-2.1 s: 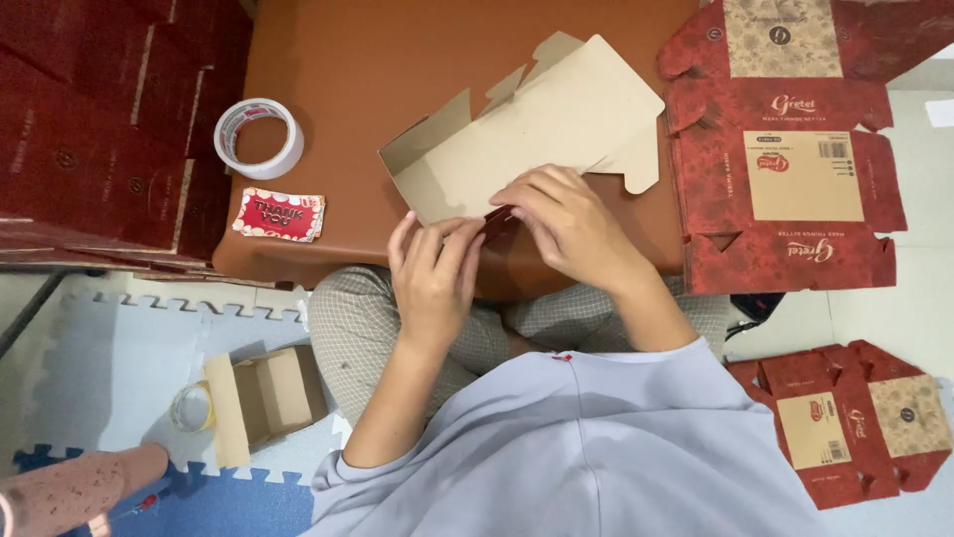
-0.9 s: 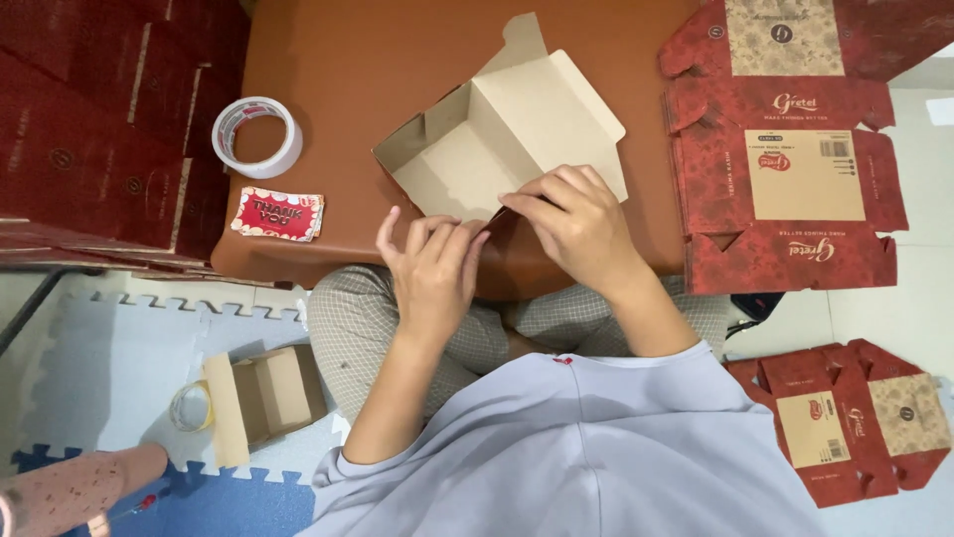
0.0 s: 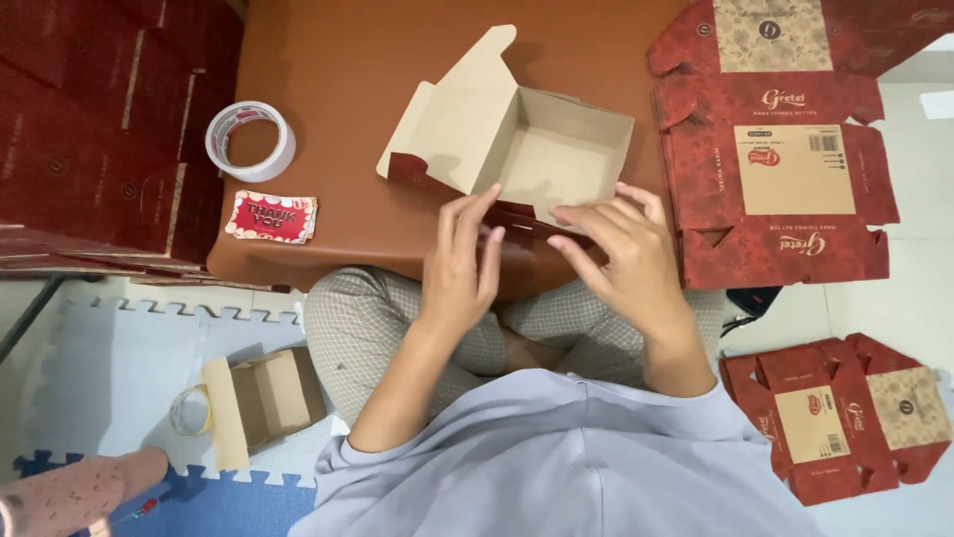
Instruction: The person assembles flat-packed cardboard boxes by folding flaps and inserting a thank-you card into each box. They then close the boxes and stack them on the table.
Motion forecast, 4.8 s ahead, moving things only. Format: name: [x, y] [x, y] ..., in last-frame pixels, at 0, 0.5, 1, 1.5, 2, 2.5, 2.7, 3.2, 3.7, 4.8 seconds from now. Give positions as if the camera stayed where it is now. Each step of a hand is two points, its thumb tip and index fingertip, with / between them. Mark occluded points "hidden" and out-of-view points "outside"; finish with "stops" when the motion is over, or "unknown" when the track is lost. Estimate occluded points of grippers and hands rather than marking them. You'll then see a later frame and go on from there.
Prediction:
red and tan cardboard box: [522, 149] [517, 151] [518, 151] [529, 147] [530, 150] [500, 138] [488, 131] [493, 130] [492, 129] [509, 135]
left hand: [497, 234]/[496, 187] [462, 196]/[464, 199] [496, 209]/[494, 207] [522, 218]/[523, 214] [536, 246]/[537, 211] [453, 219]/[469, 191] [521, 231]/[505, 199] [495, 202]/[491, 197] [496, 204]/[493, 201] [474, 219]/[472, 195]
right hand: [555, 239]/[552, 215] [568, 219]/[566, 221] [566, 221]/[561, 219] [559, 224]/[553, 222] [626, 202]/[597, 183] [549, 261]/[504, 247] [588, 199]/[554, 182] [553, 166]/[549, 165] [530, 175]/[525, 176] [512, 226]/[507, 207]

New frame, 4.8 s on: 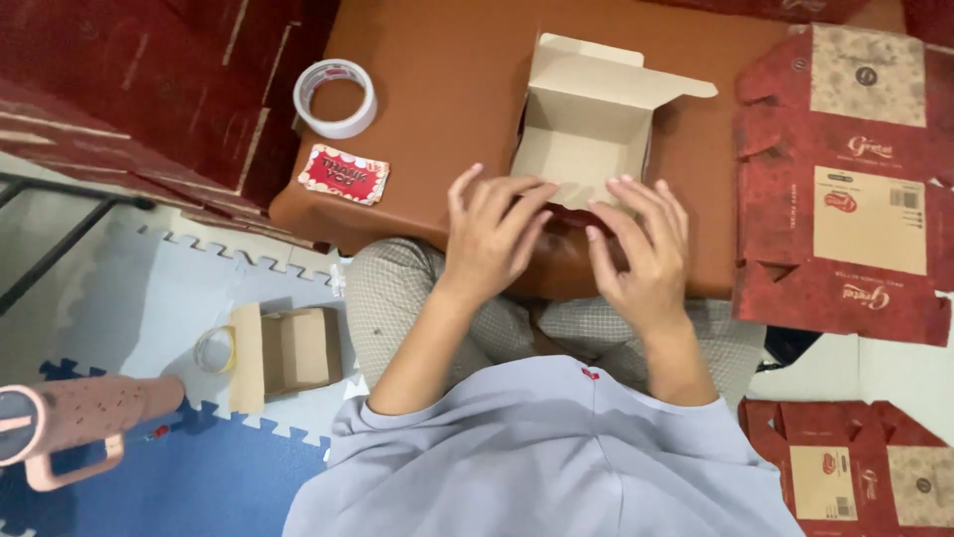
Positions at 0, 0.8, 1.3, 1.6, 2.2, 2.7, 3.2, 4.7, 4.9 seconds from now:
red thank-you card: [343, 175] [331, 175] [327, 170] [436, 157] [572, 172] [576, 172] [574, 173] hidden hidden
left hand: [550, 212]/[555, 187] [320, 192]/[318, 177] [318, 179]/[314, 163] [401, 155]/[417, 153] [542, 143]/[548, 161] [536, 160]/[537, 170] [574, 74]/[579, 39] [506, 172]/[533, 107] [515, 193]/[527, 139]
right hand: [590, 224]/[590, 205] [358, 195]/[350, 186] [352, 177]/[349, 167] [471, 177]/[468, 177] [592, 158]/[599, 169] [609, 146]/[597, 149] [719, 67]/[751, 14] [653, 192]/[653, 137] [678, 195]/[672, 160]

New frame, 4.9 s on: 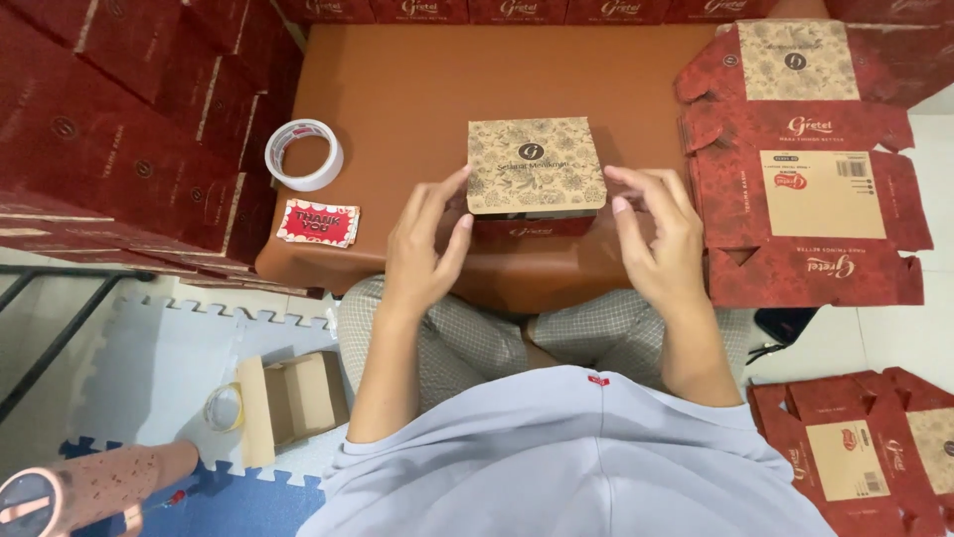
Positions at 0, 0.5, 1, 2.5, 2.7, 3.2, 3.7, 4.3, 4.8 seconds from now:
red and tan cardboard box: [534, 173] [535, 168] [533, 167] outside outside outside outside hidden hidden
left hand: [469, 220]/[471, 170] [481, 212]/[485, 201] [480, 208]/[478, 201] [378, 55]/outside outside outside outside [603, 405]/[595, 404] [640, 347]/[651, 312]
right hand: [622, 200]/[609, 169] [593, 202]/[592, 189] [593, 199]/[588, 194] [481, 108]/[503, 31] [444, 0]/outside outside outside [569, 110]/[579, 47] [749, 274]/[755, 237]

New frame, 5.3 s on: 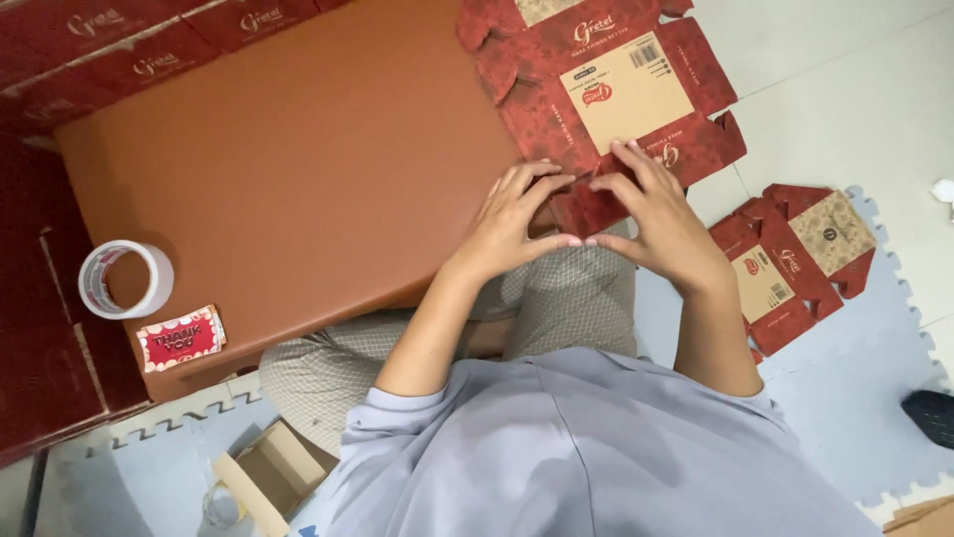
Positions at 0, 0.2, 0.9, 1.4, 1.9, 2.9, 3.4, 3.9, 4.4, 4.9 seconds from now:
flat red cardboard box blank: [616, 82] [613, 83] [591, 78] [365, 176] [341, 156] [363, 162] [357, 163] [349, 146] [371, 180] [369, 186]
left hand: [576, 248]/[574, 182] [566, 235]/[566, 170] [573, 272]/[475, 173] [362, 319]/[368, 294] [313, 273]/[287, 266] [295, 251]/[286, 235] [285, 255]/[271, 245] [287, 254]/[283, 250] [364, 337]/[308, 295] [280, 265]/[257, 264]
right hand: [587, 244]/[588, 189] [607, 205]/[608, 152] [692, 147]/[666, 143] [468, 244]/[494, 173] [451, 211]/[452, 206] [328, 292]/[308, 243] [422, 256]/[426, 199] [342, 284]/[320, 235] [471, 280]/[443, 221] [444, 201]/[470, 138]

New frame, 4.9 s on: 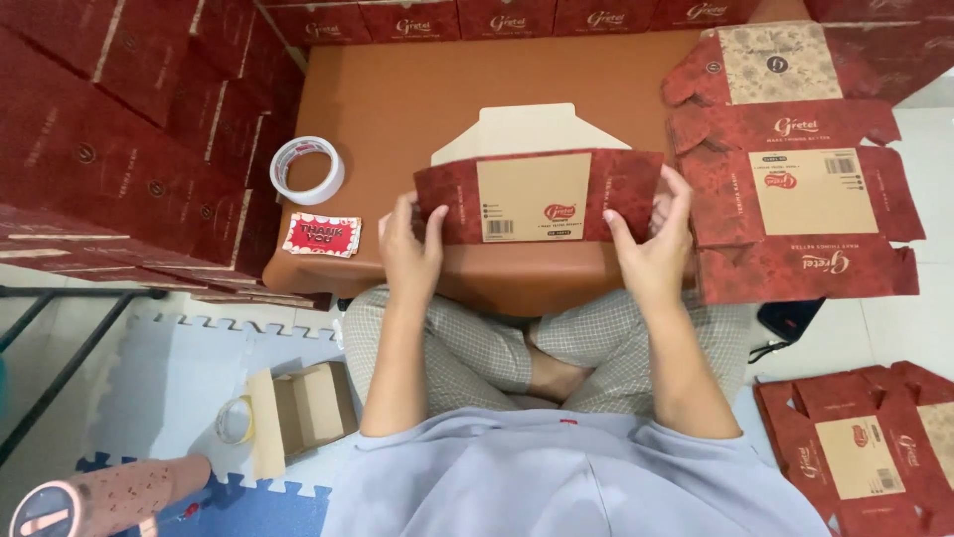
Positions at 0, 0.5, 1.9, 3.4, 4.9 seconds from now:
flat red cardboard box blank: [537, 182] [528, 183] [534, 184] [523, 183] [517, 183]
left hand: [445, 209]/[428, 200] [449, 209]/[428, 179] [444, 208]/[440, 185] [450, 205]/[438, 176] [528, 221]/[530, 182]
right hand: [610, 214]/[668, 165] [532, 215]/[541, 173] [447, 285]/[453, 233] [590, 225]/[587, 197] [541, 193]/[562, 149]

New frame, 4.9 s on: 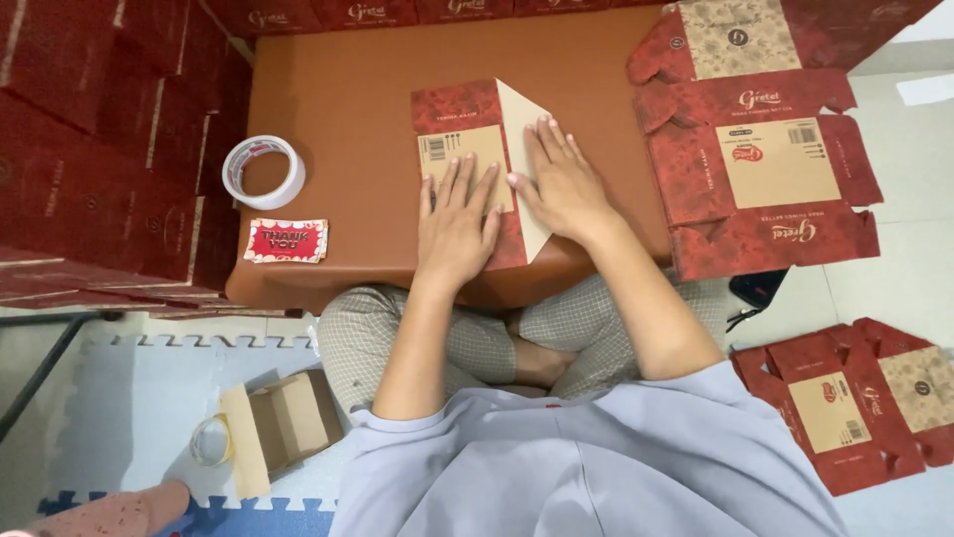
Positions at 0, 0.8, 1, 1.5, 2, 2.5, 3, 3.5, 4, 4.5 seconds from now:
flat red cardboard box blank: [484, 172] [485, 174] [486, 173] [486, 173] [485, 174] [510, 160] [474, 185] [483, 183] stops
left hand: [498, 210]/[497, 169] [497, 212]/[495, 172] [498, 212]/[495, 172] [499, 212]/[495, 173] [528, 223]/[485, 162] [489, 201]/[484, 153] [418, 214]/[420, 181] [484, 208]/[482, 166] [482, 207]/[468, 158] [482, 210]/[470, 158]
right hand: [510, 180]/[527, 133] [530, 269]/[541, 217] [530, 269]/[541, 216] [530, 268]/[542, 216] [547, 208]/[567, 182] [599, 186]/[600, 184] [489, 226]/[488, 176] [490, 213]/[497, 166] [485, 156]/[501, 105] [502, 249]/[494, 196]

